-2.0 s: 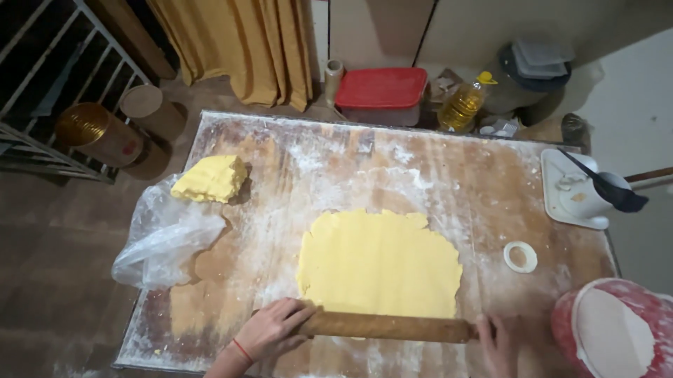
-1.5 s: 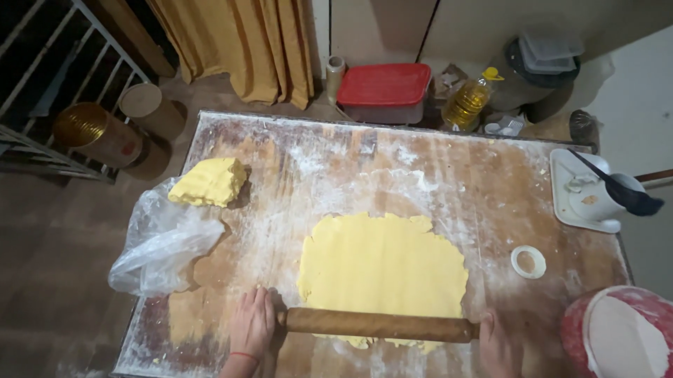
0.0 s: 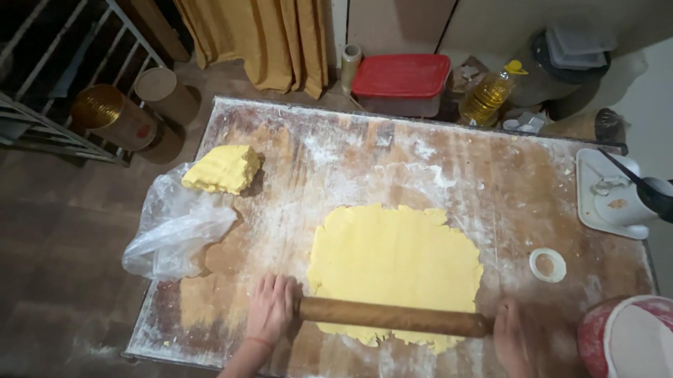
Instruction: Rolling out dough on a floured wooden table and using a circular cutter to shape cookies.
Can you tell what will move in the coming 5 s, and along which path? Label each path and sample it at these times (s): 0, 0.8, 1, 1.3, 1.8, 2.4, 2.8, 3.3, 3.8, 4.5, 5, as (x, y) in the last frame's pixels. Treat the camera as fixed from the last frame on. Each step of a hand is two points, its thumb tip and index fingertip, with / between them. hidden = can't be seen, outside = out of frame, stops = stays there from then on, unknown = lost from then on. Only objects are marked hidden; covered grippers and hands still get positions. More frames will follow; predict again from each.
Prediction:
wooden rolling pin: (391, 317) (395, 278) (396, 305) (393, 283) (392, 277) (396, 245) (395, 267) (396, 230) (397, 256) (396, 242) (399, 291)
left hand: (290, 285)/(289, 282) (299, 225)/(293, 228) (295, 269)/(293, 266) (297, 237)/(291, 239) (302, 233)/(299, 234) (305, 194)/(298, 196) (303, 239)/(303, 236) (309, 183)/(301, 183) (306, 224)/(298, 196) (305, 204)/(294, 179) (302, 275)/(301, 245)
right hand: (500, 305)/(501, 302) (493, 247)/(503, 241) (500, 290)/(503, 281) (498, 258)/(501, 252) (491, 247)/(496, 244) (493, 209)/(504, 207) (496, 250)/(495, 246) (486, 195)/(496, 188) (493, 240)/(495, 223) (486, 227)/(494, 203) (504, 296)/(504, 276)

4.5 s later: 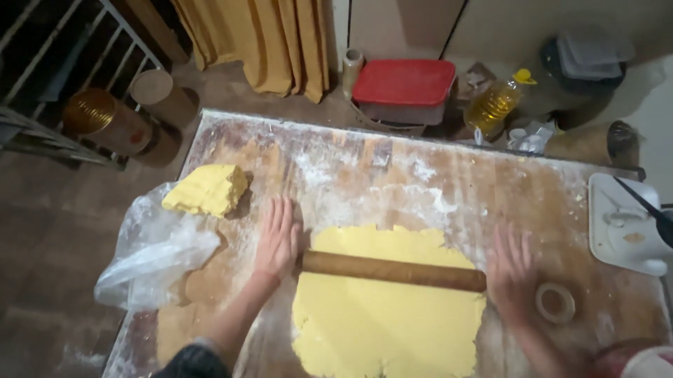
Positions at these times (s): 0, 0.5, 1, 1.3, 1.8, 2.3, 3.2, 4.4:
wooden rolling pin: (392, 271) (394, 326) (387, 343) (391, 360) (388, 342) (392, 295) (394, 252) (401, 313)
left hand: (296, 228)/(285, 201) (291, 306)/(290, 274) (291, 294)/(282, 265) (287, 322)/(279, 291) (289, 295)/(278, 265) (290, 246)/(286, 225) (304, 197)/(296, 192) (311, 303)/(308, 273)
right hand: (491, 256)/(500, 230) (508, 334)/(509, 312) (498, 318)/(505, 291) (502, 345)/(507, 319) (502, 328)/(506, 302) (497, 277)/(499, 259) (486, 220)/(496, 200) (419, 331)/(428, 300)

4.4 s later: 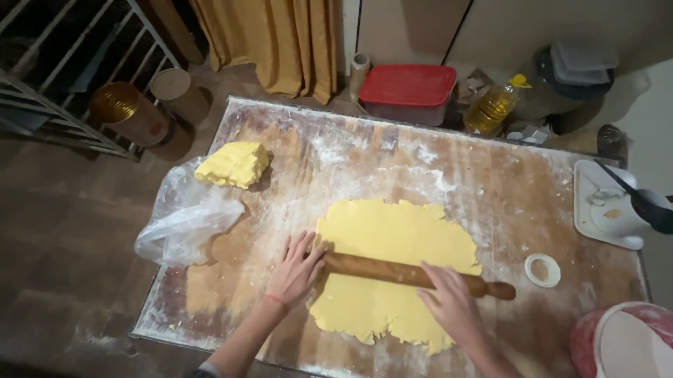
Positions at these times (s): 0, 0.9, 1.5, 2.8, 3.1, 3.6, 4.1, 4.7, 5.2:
wooden rolling pin: (405, 274) (400, 262) (399, 260) (400, 210) (403, 211) (400, 280) (393, 308) (450, 260) (499, 223)
left hand: (322, 265)/(320, 238) (323, 246)/(324, 240) (321, 245)/(323, 238) (315, 166)/(309, 148) (316, 168)/(310, 151) (321, 274)/(322, 241) (346, 290)/(341, 257) (334, 270)/(320, 237) (276, 290)/(276, 273)
right hand: (421, 291)/(429, 263) (401, 274)/(401, 262) (519, 201)/(521, 199) (481, 188)/(485, 181) (480, 189)/(489, 176) (490, 286)/(496, 264) (431, 301)/(448, 271) (455, 302)/(475, 284) (505, 255)/(531, 245)

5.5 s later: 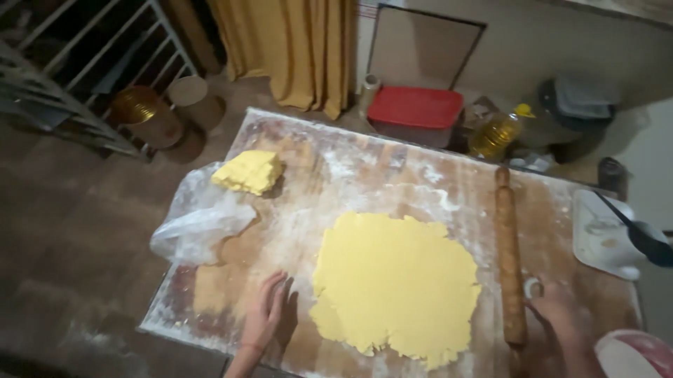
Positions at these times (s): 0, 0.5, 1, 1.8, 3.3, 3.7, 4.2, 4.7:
white ring cookie cutter: (537, 291) (476, 238) (332, 232) (331, 233) (351, 220) (354, 229) (353, 227) (360, 177)
round yellow dough cutout: hidden hidden hidden (341, 234) (306, 154) stops
round yellow dough cutout: hidden hidden hidden hidden hidden hidden (368, 231) (378, 181)
left hand: (281, 291)/(283, 277) (295, 266)/(287, 246) stops
right hand: (524, 292)/(533, 273) (460, 249)/(473, 222) (345, 251)/(348, 216) (354, 252)/(347, 218) (370, 240)/(375, 203) (367, 250)/(374, 216) (365, 248)/(373, 215) (372, 192)/(384, 172)

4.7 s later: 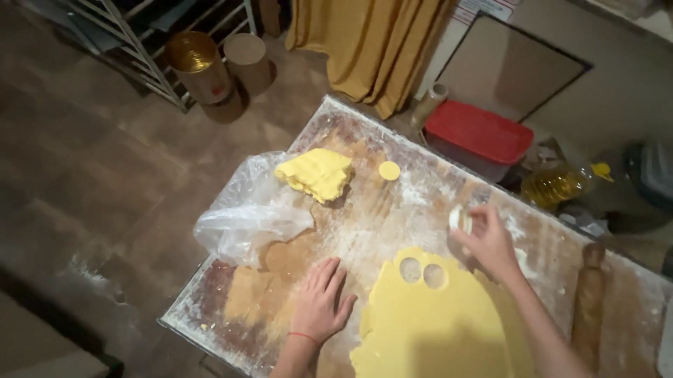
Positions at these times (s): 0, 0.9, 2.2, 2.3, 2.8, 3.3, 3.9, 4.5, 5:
white ring cookie cutter: (460, 222) (416, 277) (420, 250) (412, 207) (409, 169) (421, 299) (417, 300) (420, 303) (436, 246)
round yellow dough cutout: (463, 223) (415, 174) stops
round yellow dough cutout: hidden hidden (423, 249) (415, 208) (391, 171) stops
round yellow dough cutout: hidden hidden hidden hidden hidden hidden (417, 301) (420, 303) (435, 245)
right hand: (451, 231)/(468, 211) (410, 292)/(424, 253) (420, 258)/(426, 238) (411, 224)/(420, 209) (398, 182)/(405, 168) (413, 317)/(428, 277) (404, 317)/(424, 281) (427, 321)/(439, 279) (427, 266)/(441, 225)

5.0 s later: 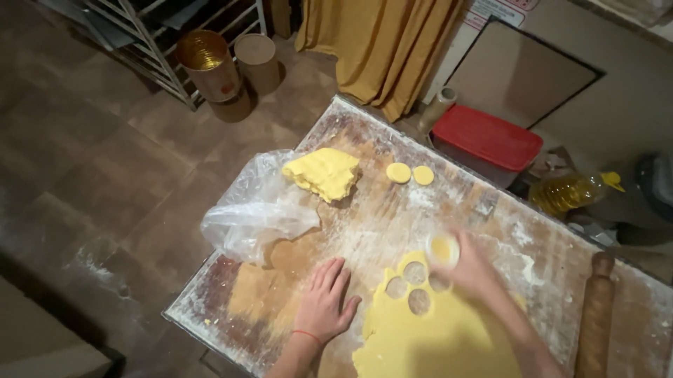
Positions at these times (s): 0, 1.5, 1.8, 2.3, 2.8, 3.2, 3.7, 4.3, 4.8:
wooden rolling pin: (595, 325) (595, 325) (595, 325) (595, 325) (595, 325) (595, 325) (595, 325) (595, 325) outside
white ring cookie cutter: (442, 250) (395, 321) (395, 317) (394, 315) (460, 206) (469, 177) (510, 292) (622, 367) (629, 373)
round yellow dough cutout: (441, 249) (427, 178) stops
round yellow dough cutout: hidden (395, 320) (395, 317) (393, 316) (459, 206) (451, 182) stops
left hand: (357, 300)/(346, 270) (359, 302)/(347, 273) (360, 301)/(348, 272) (360, 301)/(348, 271) (358, 300)/(347, 270) (357, 298)/(347, 269) (357, 299)/(347, 270) (353, 296)/(344, 269) (371, 298)/(365, 266)
right hand: (431, 269)/(447, 229) (387, 342)/(400, 294) (387, 339)/(397, 291) (385, 333)/(397, 291) (446, 216)/(463, 199) (457, 183)/(464, 182) (492, 305)/(519, 274) (597, 363)/(635, 360) outside

